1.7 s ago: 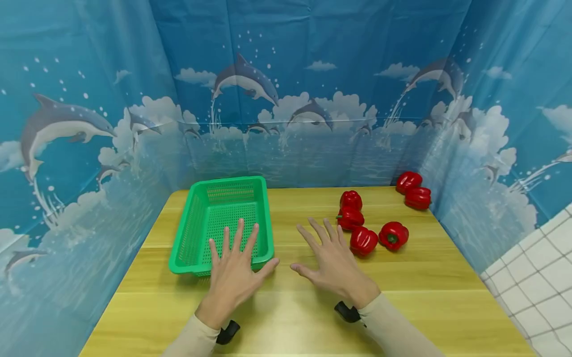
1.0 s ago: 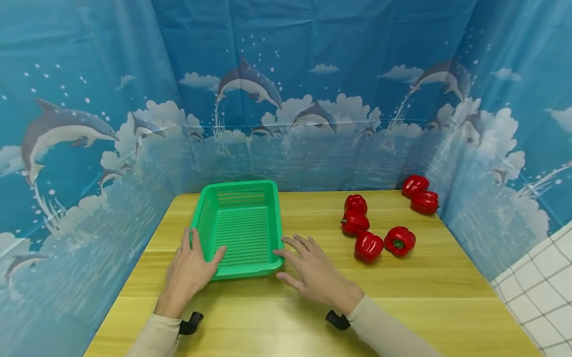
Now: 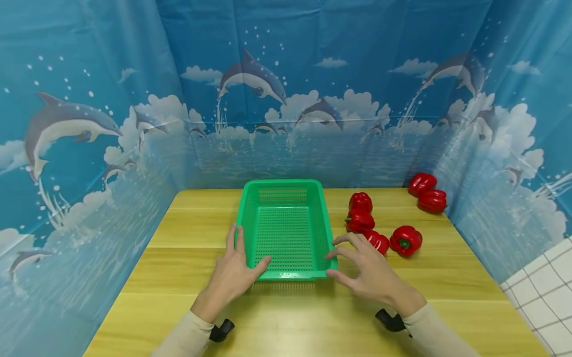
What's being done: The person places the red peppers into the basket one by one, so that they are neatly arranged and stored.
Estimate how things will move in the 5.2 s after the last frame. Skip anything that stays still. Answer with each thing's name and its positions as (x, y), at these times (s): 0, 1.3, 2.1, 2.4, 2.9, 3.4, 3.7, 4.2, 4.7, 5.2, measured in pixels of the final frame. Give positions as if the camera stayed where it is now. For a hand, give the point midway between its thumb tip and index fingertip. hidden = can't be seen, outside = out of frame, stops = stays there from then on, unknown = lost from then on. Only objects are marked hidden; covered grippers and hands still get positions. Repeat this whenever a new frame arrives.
red bell pepper: (377, 243) (369, 244) (361, 235) (355, 223) (335, 205) (308, 198) (294, 198) (278, 201) (270, 203) (264, 206)
right hand: (335, 265) (377, 236) (367, 230) (358, 218) (337, 204) (312, 198) (299, 196) (283, 201) (275, 202) (273, 204)

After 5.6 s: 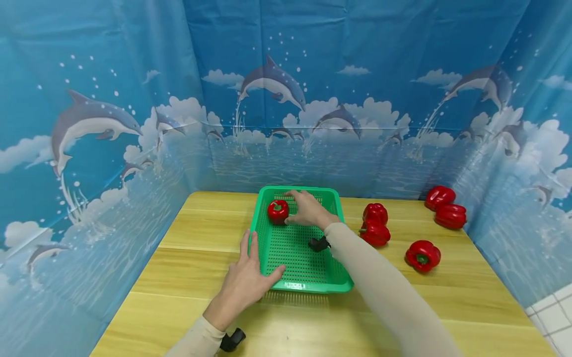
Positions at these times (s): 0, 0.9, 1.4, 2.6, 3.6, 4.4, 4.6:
red bell pepper: (375, 233) (375, 233) (372, 230) (370, 233) (367, 226) (358, 211) (355, 208)
right hand: (293, 207) (360, 217) (369, 227) (374, 233) (370, 227) (363, 210) (360, 207)

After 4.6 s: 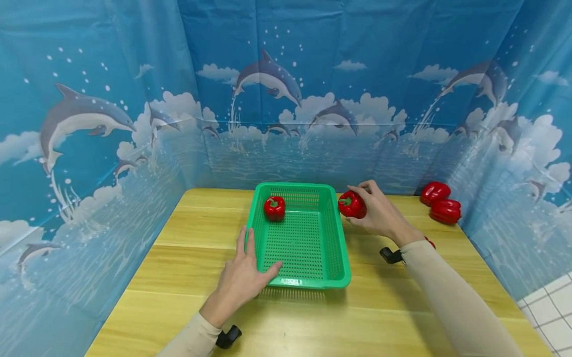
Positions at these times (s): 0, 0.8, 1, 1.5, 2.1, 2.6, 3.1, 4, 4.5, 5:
red bell pepper: (351, 204) (334, 194) (327, 194) (308, 197) (297, 205) (294, 209) stops
right hand: (357, 203) (339, 195) (332, 195) (311, 196) (303, 205) (302, 209) (308, 201) (335, 191) (355, 193) (369, 202)

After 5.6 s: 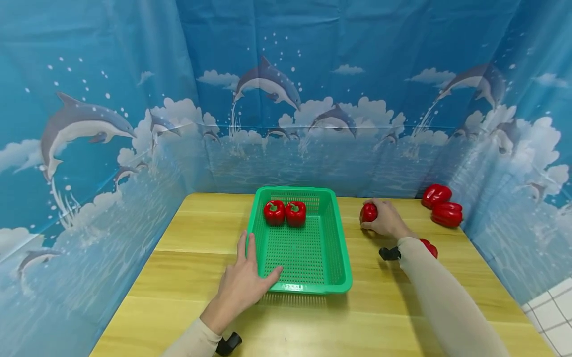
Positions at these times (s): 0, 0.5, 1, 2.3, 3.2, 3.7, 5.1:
red bell pepper: (369, 213) (368, 206) (360, 204) (344, 197) (322, 199) (303, 203) (273, 231)
right hand: (372, 213) (371, 204) (363, 200) (346, 196) (326, 197) (302, 203) (283, 233)

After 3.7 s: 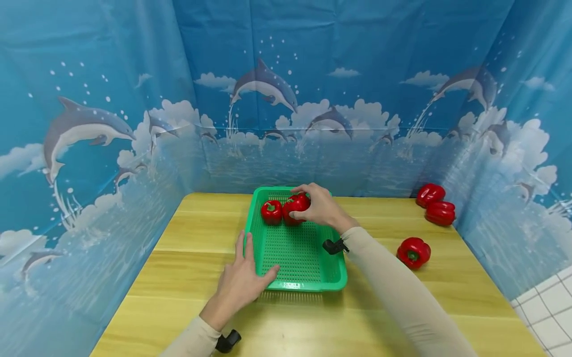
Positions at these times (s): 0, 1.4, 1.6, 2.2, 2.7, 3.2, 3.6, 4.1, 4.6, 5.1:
red bell pepper: (299, 203) (271, 231) stops
right hand: (299, 203) (280, 233) (285, 229) (321, 221) (353, 224) (377, 233) (395, 240) (417, 241) (415, 246) (414, 247)

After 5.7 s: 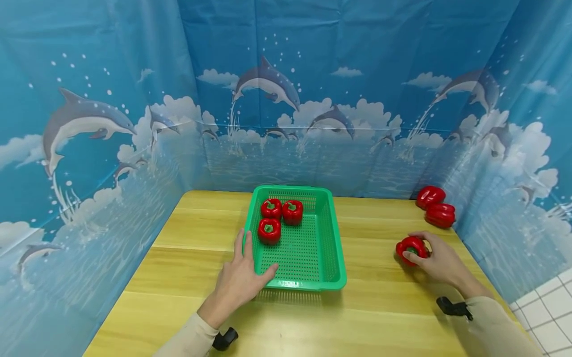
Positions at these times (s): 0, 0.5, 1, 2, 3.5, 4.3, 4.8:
red bell pepper: (411, 251) (407, 248) (401, 244) (380, 233) (333, 207) (305, 213) (298, 218)
right hand: (415, 245) (407, 240) (403, 243) (381, 230) (335, 207) (305, 212) (300, 216)

